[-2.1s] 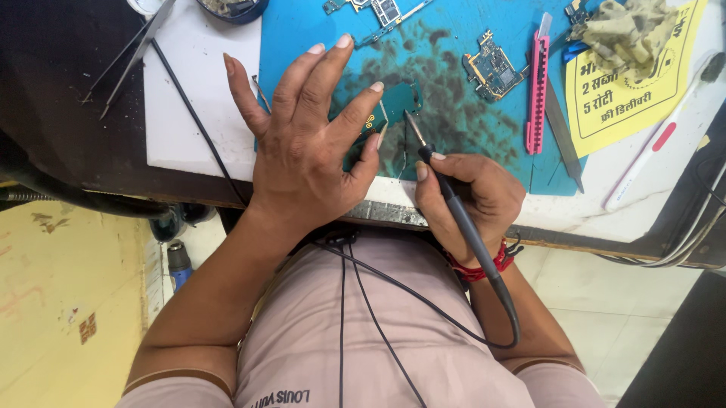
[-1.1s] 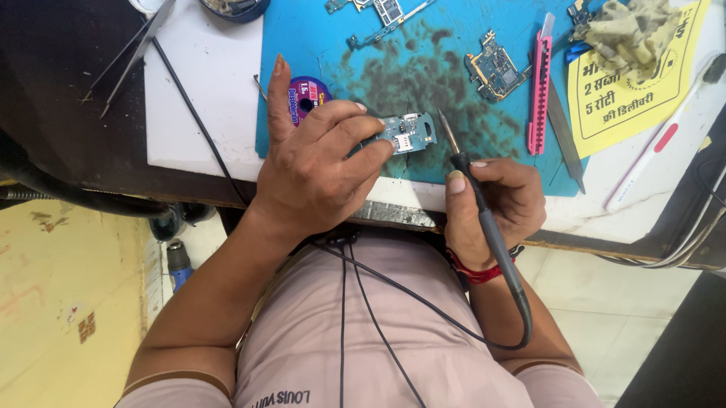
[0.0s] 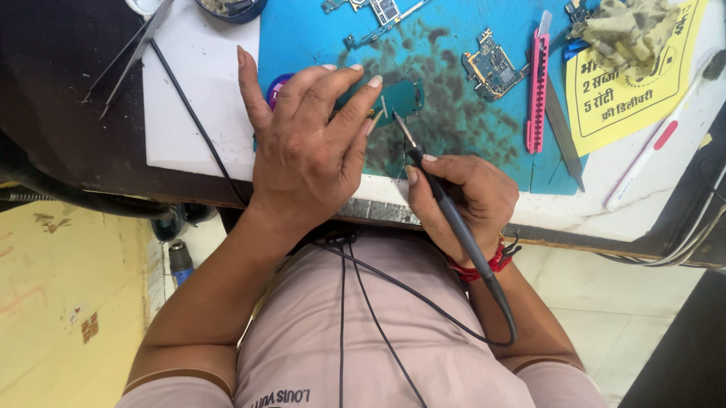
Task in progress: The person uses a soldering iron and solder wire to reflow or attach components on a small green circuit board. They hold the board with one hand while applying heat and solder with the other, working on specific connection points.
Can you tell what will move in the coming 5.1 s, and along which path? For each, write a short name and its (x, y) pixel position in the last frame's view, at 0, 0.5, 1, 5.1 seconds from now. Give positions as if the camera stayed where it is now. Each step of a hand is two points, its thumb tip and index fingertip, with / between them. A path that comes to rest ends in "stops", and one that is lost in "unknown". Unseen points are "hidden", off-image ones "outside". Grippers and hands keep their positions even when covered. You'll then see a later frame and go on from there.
grey-handled soldering iron: (449, 210) (450, 208) (455, 215) (470, 223)
right hand: (412, 168)/(429, 164) (415, 168)/(431, 164) (422, 173)/(441, 170) (438, 181)/(462, 175)

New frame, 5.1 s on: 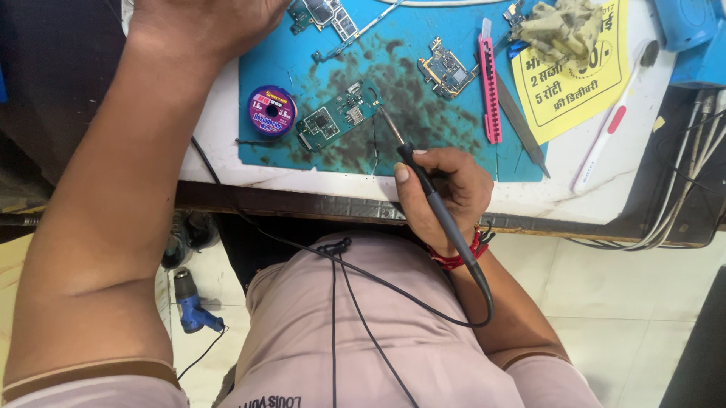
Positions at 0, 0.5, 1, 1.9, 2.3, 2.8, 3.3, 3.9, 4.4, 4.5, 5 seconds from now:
grey-handled soldering iron: (436, 202) (436, 203) (433, 201) (433, 199) (426, 193) (433, 189) (439, 189) (442, 192) (445, 191) (449, 191) (453, 190)
purple solder wick spool: (271, 111) (271, 111) (272, 111) (280, 84) (276, 78) (305, 123) (329, 144) (260, 58) (255, 69) stops
right hand: (403, 165)/(423, 157) (402, 164)/(421, 156) (400, 165)/(418, 155) (400, 162)/(420, 153) (392, 155)/(412, 145) (404, 153)/(405, 138) (396, 168)/(422, 132) (415, 160)/(414, 133) (422, 162)/(436, 131) (424, 161)/(446, 135) (429, 153)/(438, 140)

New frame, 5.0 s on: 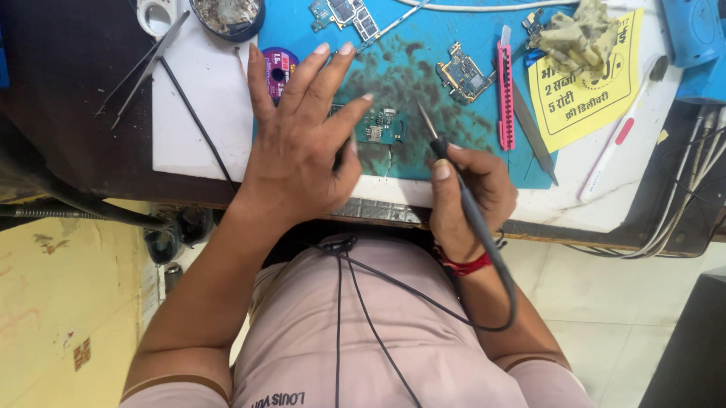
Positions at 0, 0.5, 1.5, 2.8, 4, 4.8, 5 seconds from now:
grey-handled soldering iron: (468, 202) (477, 222) (452, 201) (443, 213) stops
small green circuit board: (363, 125) (364, 126) (367, 121) (364, 103) stops
left hand: (351, 146)/(364, 104) (352, 158)/(372, 111) (381, 166)/(347, 112) (370, 161)/(365, 93) (371, 163)/(365, 98) unknown
right hand: (446, 164)/(456, 152) (452, 180)/(458, 172) (422, 164)/(434, 144) (403, 175)/(419, 172) (399, 177)/(414, 173) stops

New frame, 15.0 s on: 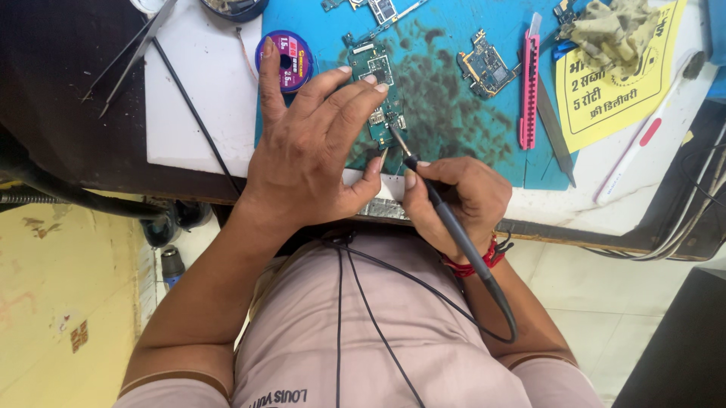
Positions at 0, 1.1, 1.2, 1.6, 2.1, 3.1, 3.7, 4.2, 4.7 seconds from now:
right hand: (409, 175)/(426, 172) (408, 176)/(425, 172) (409, 176)/(425, 172) (409, 176)/(425, 172) (409, 175)/(425, 171) (410, 175)/(426, 173) (409, 176)/(425, 171) (409, 176)/(425, 172) (427, 176)/(443, 171)

